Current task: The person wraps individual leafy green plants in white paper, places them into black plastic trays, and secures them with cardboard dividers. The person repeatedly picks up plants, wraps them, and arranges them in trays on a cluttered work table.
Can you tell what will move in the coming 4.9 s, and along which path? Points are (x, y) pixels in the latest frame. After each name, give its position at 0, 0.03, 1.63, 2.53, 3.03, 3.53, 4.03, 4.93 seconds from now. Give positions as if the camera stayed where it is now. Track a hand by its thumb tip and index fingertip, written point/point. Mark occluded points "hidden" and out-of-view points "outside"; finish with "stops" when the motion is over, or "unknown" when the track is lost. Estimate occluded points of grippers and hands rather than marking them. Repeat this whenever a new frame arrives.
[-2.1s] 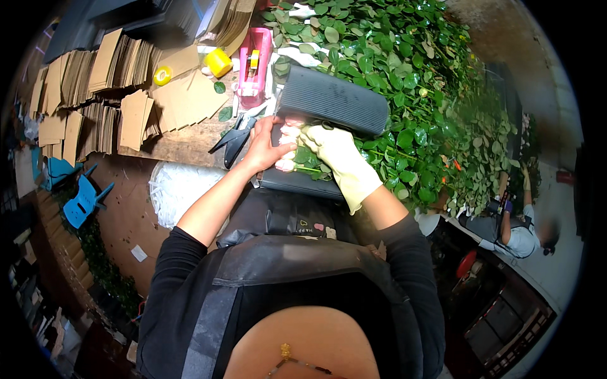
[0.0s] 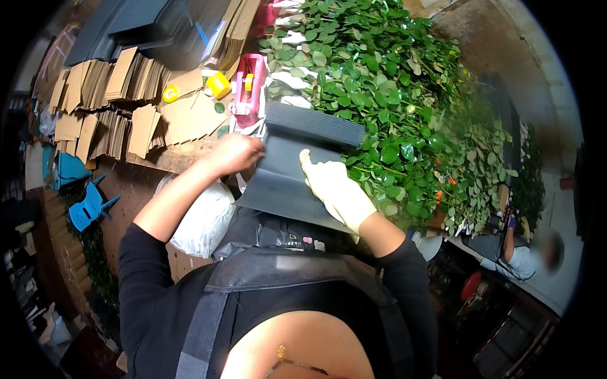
black corrugated wrapping sheet: (302, 166) (301, 168) (324, 161) (305, 159) (304, 162) (303, 159) stops
brown cardboard divider: hidden hidden (287, 161) (293, 157) (300, 158) (294, 159) (303, 153) (304, 153)
leafy rose with white-wrapped bud: hidden hidden hidden hidden (382, 75) (379, 91) (350, 189) (340, 191)
left hand: (262, 157)/(257, 153) (271, 165)/(271, 151) (301, 177)/(313, 154) (272, 171)/(276, 165) (269, 172)/(274, 166) (271, 173)/(281, 163) (274, 189)/(285, 155) (273, 190)/(280, 179)
right hand: (312, 178)/(308, 157) (311, 177)/(308, 156) (295, 173)/(299, 178) (356, 118)/(357, 114) (390, 72)/(390, 67) (404, 106)/(407, 100) (372, 200)/(372, 194) (422, 66)/(421, 60)

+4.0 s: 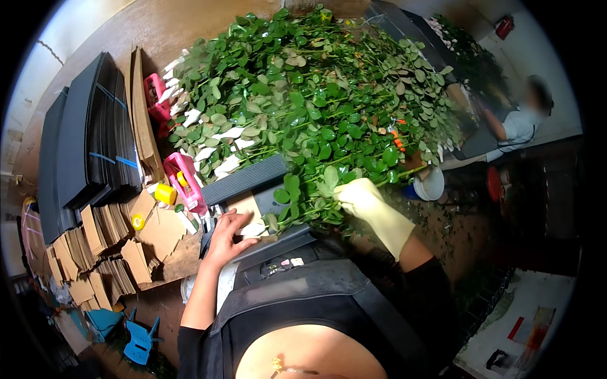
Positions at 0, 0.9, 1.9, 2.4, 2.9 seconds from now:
leafy rose with white-wrapped bud: (313, 202) (307, 209) (309, 211) (303, 220) (311, 218)
leafy rose with white-wrapped bud: hidden (259, 71) (297, 76) (282, 196) (306, 200)
left hand: (256, 244)/(245, 213) (255, 245)/(255, 233) (254, 243)/(253, 231) (256, 243)/(240, 210) (254, 239)/(253, 224)
right hand: (339, 196)/(335, 192) (289, 64)/(284, 59) (322, 79)/(319, 80) (309, 187)/(303, 186) (293, 116)/(291, 113)

